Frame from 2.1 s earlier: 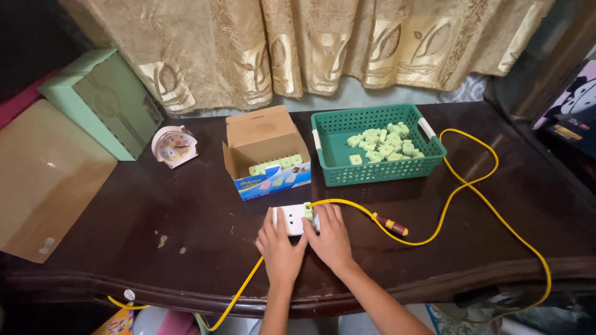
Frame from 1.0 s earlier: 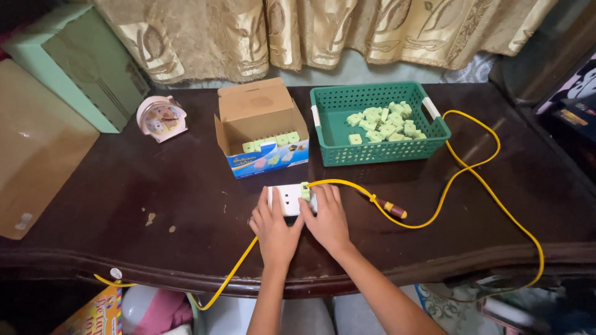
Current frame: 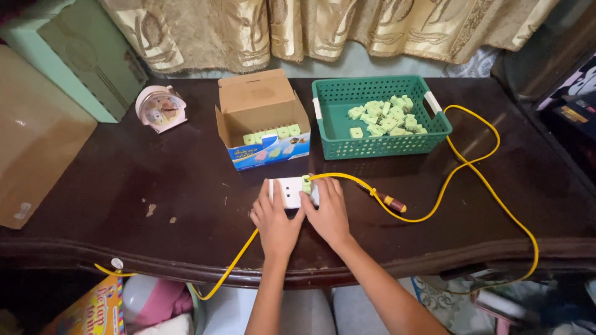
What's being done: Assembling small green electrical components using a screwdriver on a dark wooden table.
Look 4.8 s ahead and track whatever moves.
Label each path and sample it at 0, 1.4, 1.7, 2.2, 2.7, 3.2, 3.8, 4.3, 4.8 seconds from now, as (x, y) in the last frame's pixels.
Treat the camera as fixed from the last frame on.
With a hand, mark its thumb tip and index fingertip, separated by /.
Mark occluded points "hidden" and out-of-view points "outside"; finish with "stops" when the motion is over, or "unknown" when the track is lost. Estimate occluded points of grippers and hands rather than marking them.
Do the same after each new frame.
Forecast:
light green plug housing: (306, 184) (306, 185) (306, 186) (306, 186) (306, 186) (307, 185) (307, 185) (307, 186) (322, 181)
right hand: (302, 194)/(311, 181) (303, 196)/(312, 181) (302, 196)/(311, 181) (302, 196)/(309, 180) (301, 196)/(308, 180) (300, 195)/(308, 182) (300, 195)/(309, 183) (301, 194)/(309, 182) (315, 190)/(326, 179)

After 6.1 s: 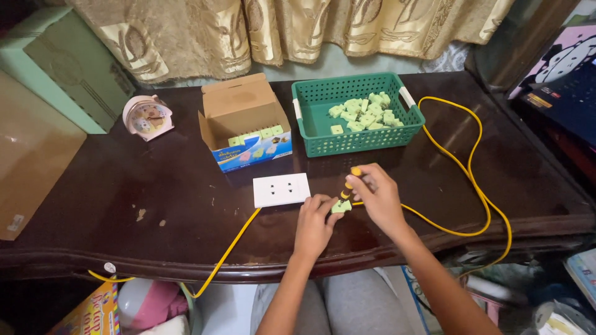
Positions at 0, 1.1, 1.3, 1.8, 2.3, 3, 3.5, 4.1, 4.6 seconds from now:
right hand: (349, 178)/(353, 173) (340, 180)/(336, 174) (344, 176)/(332, 168) (343, 177)/(337, 172) (342, 177)/(346, 173) (345, 178)/(345, 171) (337, 181)/(345, 173) (339, 181)/(344, 175) (346, 178)/(342, 173)

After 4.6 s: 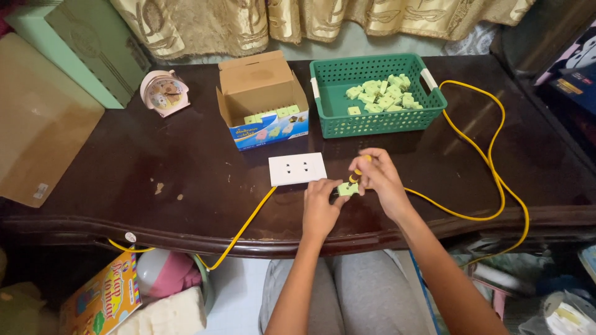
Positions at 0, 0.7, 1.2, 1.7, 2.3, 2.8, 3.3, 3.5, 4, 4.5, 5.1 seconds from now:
light green plug housing: (347, 189) (347, 189) (346, 189) (354, 196) (352, 200) (352, 200) (353, 201) (353, 201) (350, 197) (351, 197) (348, 190)
maroon and yellow screwdriver: (359, 171) (357, 171) (355, 170) (376, 161) (367, 168) (365, 164) (370, 165) (384, 160) stops
left hand: (348, 198)/(341, 183) (348, 198)/(342, 184) (348, 199)/(341, 182) (354, 207)/(336, 169) (362, 211)/(343, 188) (363, 208)/(345, 189) (371, 211)/(345, 181) (368, 211)/(345, 180) (356, 207)/(345, 194) (350, 192)/(349, 188) (353, 209)/(344, 180)
right hand: (364, 157)/(359, 153) (357, 160)/(363, 155) (359, 158)/(356, 151) (381, 147)/(383, 145) (373, 153)/(375, 154) (372, 155)/(376, 154) (378, 158)/(382, 155) (388, 163)/(395, 157) (385, 174)/(392, 164) (361, 199)/(362, 197) (360, 192)/(362, 191)

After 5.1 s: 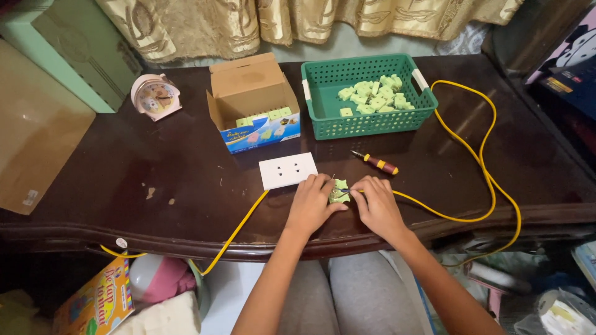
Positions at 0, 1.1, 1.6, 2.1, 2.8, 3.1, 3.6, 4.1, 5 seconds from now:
maroon and yellow screwdriver: (377, 163) (377, 163) (377, 163) (372, 168) (348, 189) (349, 189) (349, 184) (346, 191) (346, 182)
small brass plug prong: (332, 181) (332, 181) (314, 180) (308, 191) (319, 179) (323, 176) (325, 176) (323, 184) (322, 180)
small brass plug prong: hidden (333, 185) (319, 182) (316, 194) (316, 194) (316, 194) hidden hidden hidden
left hand: (345, 209)/(335, 181) (331, 185)/(331, 181) (314, 183)/(313, 181) (309, 193)/(308, 196) (315, 182)/(312, 176) (320, 181)/(317, 175) (324, 184)/(321, 178) (325, 190)/(322, 183) (323, 189)/(321, 182)
right hand: (351, 192)/(353, 191) (352, 185)/(351, 184) (376, 165)/(376, 163) (369, 167)/(378, 163) (340, 194)/(348, 183) (339, 193)/(347, 184) (341, 188)/(345, 180) (337, 195)/(345, 177) (340, 188)/(341, 179)

